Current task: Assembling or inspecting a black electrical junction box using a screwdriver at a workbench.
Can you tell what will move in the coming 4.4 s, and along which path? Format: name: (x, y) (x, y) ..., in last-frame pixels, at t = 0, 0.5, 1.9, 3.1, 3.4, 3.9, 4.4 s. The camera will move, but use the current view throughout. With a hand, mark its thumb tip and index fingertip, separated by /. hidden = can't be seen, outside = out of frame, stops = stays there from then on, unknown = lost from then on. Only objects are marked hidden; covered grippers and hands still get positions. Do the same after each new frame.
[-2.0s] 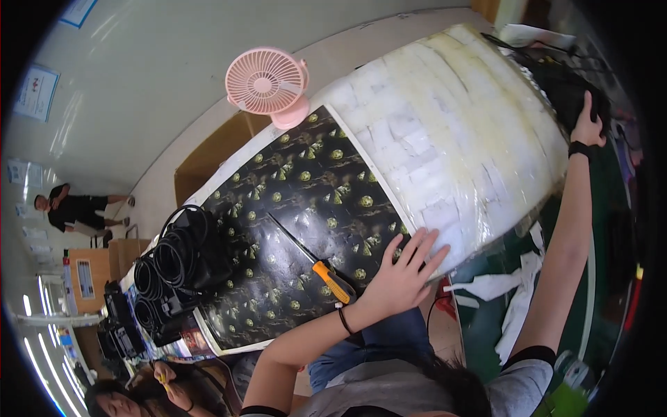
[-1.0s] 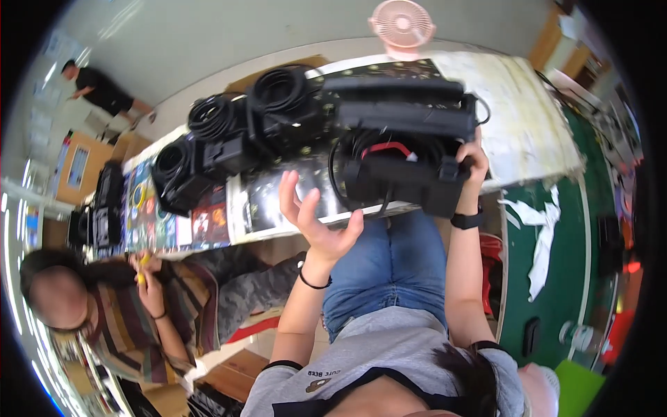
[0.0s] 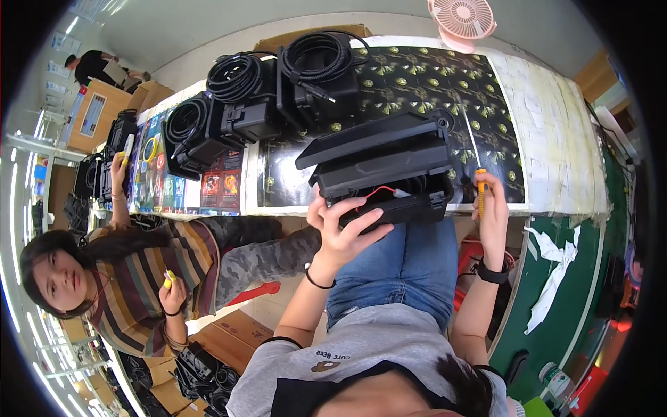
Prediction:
yellow-handled screwdriver: (480, 175) (497, 188) (500, 187) (547, 190) (505, 122) (535, 164) (534, 175)
black hinged junction box: (380, 172) (441, 174) (438, 171) (433, 168) (433, 170) (436, 170) (433, 179)
coiled black cable: (401, 188) (438, 185) (303, 171) stops
left hand: (384, 222)/(378, 214) (426, 209)/(414, 182) (408, 232)/(410, 218) (418, 229)/(402, 212) (415, 231)/(402, 216) (400, 236)/(406, 214) (395, 239)/(414, 202)
right hand: (482, 190)/(475, 174) (482, 204)/(500, 176) (480, 209)/(494, 186) (524, 186)/(526, 169) (492, 132)/(491, 119) (498, 157)/(515, 162) (497, 171)/(513, 176)

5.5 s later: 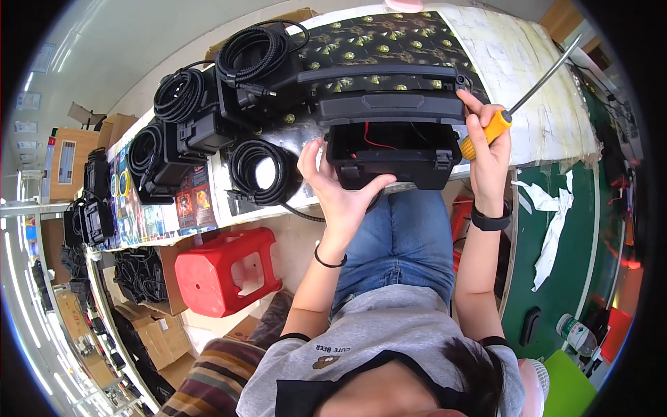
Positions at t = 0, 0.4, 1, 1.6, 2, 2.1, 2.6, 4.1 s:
yellow-handled screwdriver: (508, 115) (503, 148) (499, 168) (487, 144) (483, 132) (485, 132) (496, 148) (497, 150)
black hinged junction box: (391, 133) (396, 131) (395, 130) (393, 122) (390, 110) (392, 110) (392, 115) (392, 126)
left hand: (391, 178)/(310, 141) (389, 162)/(346, 101) (389, 162)/(346, 107) (385, 149)/(336, 75) (382, 138)/(329, 84) (385, 139)/(334, 82) (386, 151)/(329, 78) (383, 154)/(337, 117)
right hand: (469, 116)/(481, 120) (467, 141)/(477, 147) (457, 170)/(467, 166) (452, 149)/(458, 147) (450, 137)/(456, 137) (450, 136)/(457, 135) (459, 154)/(466, 151) (462, 153)/(469, 153)

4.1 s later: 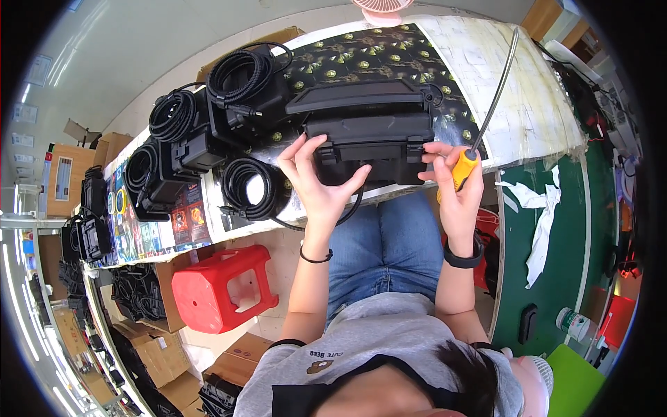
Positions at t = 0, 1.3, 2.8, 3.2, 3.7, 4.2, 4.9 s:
yellow-handled screwdriver: (473, 151) (474, 133) (447, 113) (443, 107) (428, 83) (430, 98) (419, 195)
black hinged junction box: (370, 138) (369, 133) (372, 132) (376, 127) (373, 118) (367, 115) (365, 109)
left hand: (364, 166)/(319, 133) (363, 156)/(320, 122) (351, 154)/(320, 123) (368, 86)/(376, 70) (371, 83)/(382, 68) (351, 71)/(353, 73) (342, 73)/(342, 74)
right hand: (439, 158)/(446, 157) (417, 136)/(444, 139) (409, 127)/(424, 107) (407, 118)/(421, 102) (396, 92)/(407, 88) (410, 108)/(423, 97) (424, 220)/(428, 197)

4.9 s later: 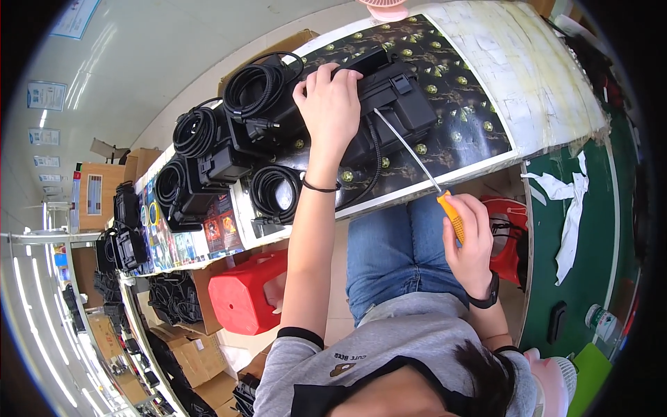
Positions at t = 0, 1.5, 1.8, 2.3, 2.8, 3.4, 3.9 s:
yellow-handled screwdriver: (441, 194) (427, 198) (424, 198) (425, 192) (417, 202) (403, 204) (456, 199)
black hinged junction box: (380, 109) (382, 109) (382, 108) (379, 103) (378, 103) (375, 103) (367, 107)
left hand: (352, 75)/(353, 76) (355, 75)/(347, 77) (353, 74)/(350, 77) (346, 73)/(350, 75) (340, 74)/(349, 77) (336, 78)/(346, 76) (371, 104)/(347, 70)
right hand: (447, 219)/(449, 196) (443, 225)/(432, 201) (438, 227)/(429, 199) (445, 215)/(432, 184) (425, 236)/(412, 206) (410, 239)/(409, 222) (461, 229)/(464, 202)

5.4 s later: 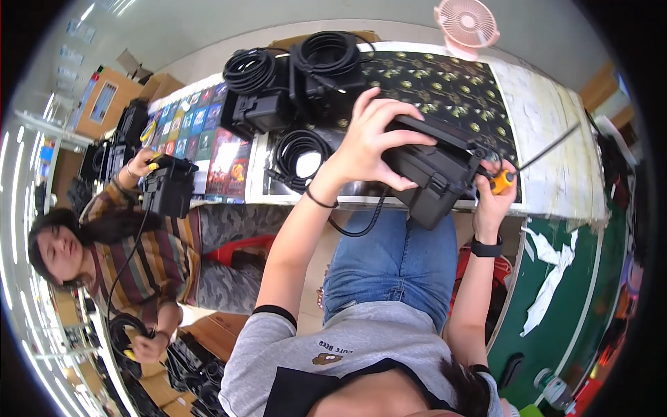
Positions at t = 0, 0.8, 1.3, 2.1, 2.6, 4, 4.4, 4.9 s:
yellow-handled screwdriver: (514, 173) (533, 163) (497, 185) (493, 184) (530, 135) (453, 109) (580, 139) (603, 182)
black hinged junction box: (432, 167) (454, 154) (419, 134) (416, 133) (453, 99) (296, 77) stops
coiled black cable: (303, 160) (303, 160) (322, 169) (406, 116) (452, 77) (281, 78) stops
left hand: (412, 181)/(427, 143) (450, 156)/(438, 114) (345, 206)/(327, 174) (389, 170)/(404, 124) (453, 144)/(461, 89) (342, 134)/(351, 121) (480, 231)/(512, 208) (471, 225)/(511, 210)
right hand: (475, 174)/(496, 161) (516, 157)/(519, 165) (478, 180)/(479, 186) (482, 181)/(474, 183) (513, 124)/(506, 118) (434, 108)/(436, 116) (574, 126)/(568, 129) (605, 182)/(609, 184)

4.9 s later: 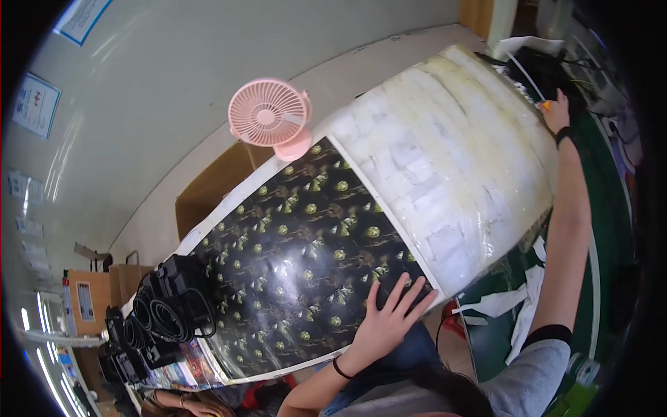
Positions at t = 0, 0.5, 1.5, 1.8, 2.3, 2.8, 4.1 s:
yellow-handled screwdriver: (544, 102) (560, 116) (571, 109) (392, 201) (273, 379) (451, 347) (405, 355)
black hinged junction box: (542, 78) (545, 83) (563, 154) (384, 245) (234, 353) (261, 323) (249, 341)
coiled black cable: hidden hidden hidden (511, 354) (382, 389) (382, 389) (357, 371)
left hand: (402, 322)/(436, 291) (405, 316)/(436, 286) (424, 305)/(434, 277) (351, 329)/(328, 308) (244, 355)/(230, 329) (240, 350)/(230, 328) (291, 359)/(271, 355)
right hand: (546, 102)/(552, 97) (568, 119)/(563, 111) (570, 114)/(569, 105) (389, 207)/(388, 190) (271, 366)/(251, 367) (436, 339)/(435, 336) (384, 355)/(387, 353)

